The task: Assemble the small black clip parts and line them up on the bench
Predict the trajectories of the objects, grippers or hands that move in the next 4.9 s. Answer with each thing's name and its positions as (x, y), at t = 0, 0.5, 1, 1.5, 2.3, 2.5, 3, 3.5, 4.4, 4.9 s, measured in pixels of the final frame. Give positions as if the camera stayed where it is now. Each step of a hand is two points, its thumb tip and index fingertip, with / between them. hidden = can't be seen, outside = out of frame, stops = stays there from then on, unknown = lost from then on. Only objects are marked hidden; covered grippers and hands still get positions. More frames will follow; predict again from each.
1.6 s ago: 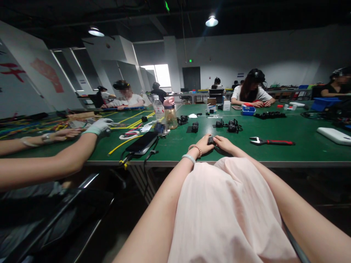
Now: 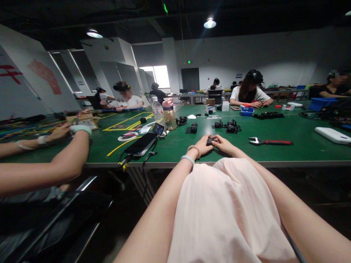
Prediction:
small black plastic connector part: (210, 141) (210, 141) (210, 140) (208, 139) (207, 140) (207, 140) (202, 134) (200, 140) (199, 144) (200, 145)
red-handled adjustable wrench: (269, 142) (269, 142) (269, 142) (269, 142) (269, 142) (270, 142) (249, 132) (226, 132) (223, 143) (223, 145)
left hand: (212, 147)/(212, 135) (213, 147)/(212, 135) (212, 147)/(211, 133) (214, 145)/(208, 133) (213, 146)/(208, 136) (213, 146)/(208, 136) (205, 135)/(204, 129) (195, 129)/(207, 133) (195, 130)/(207, 138) (194, 130)/(206, 135)
right hand: (213, 143)/(212, 141) (213, 142)/(212, 141) (220, 132)/(219, 128) (232, 137)/(230, 134) (262, 143)/(260, 143) (264, 143)/(261, 141) (242, 134)/(241, 130) (221, 136)/(218, 133) (219, 146)/(218, 145) (214, 150)/(216, 146)

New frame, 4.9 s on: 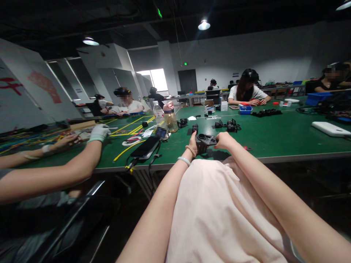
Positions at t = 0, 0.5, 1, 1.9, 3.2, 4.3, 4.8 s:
small black plastic connector part: (201, 144) (198, 143) (200, 143) (201, 142) (208, 141) stops
red-handled adjustable wrench: (224, 143) (221, 142) (222, 144) (222, 146) (248, 146) stops
left hand: (196, 131)/(206, 135) (193, 130)/(205, 134) (194, 130)/(206, 132) (195, 131)/(205, 134) (215, 143)/(211, 137) (207, 140)/(209, 140) (208, 140)/(209, 141)
right hand: (215, 148)/(217, 144) (205, 145)/(215, 144) (205, 145)/(215, 144) (204, 146)/(215, 145) (236, 141)/(241, 139) (213, 144)/(210, 139) (212, 145)/(210, 140)

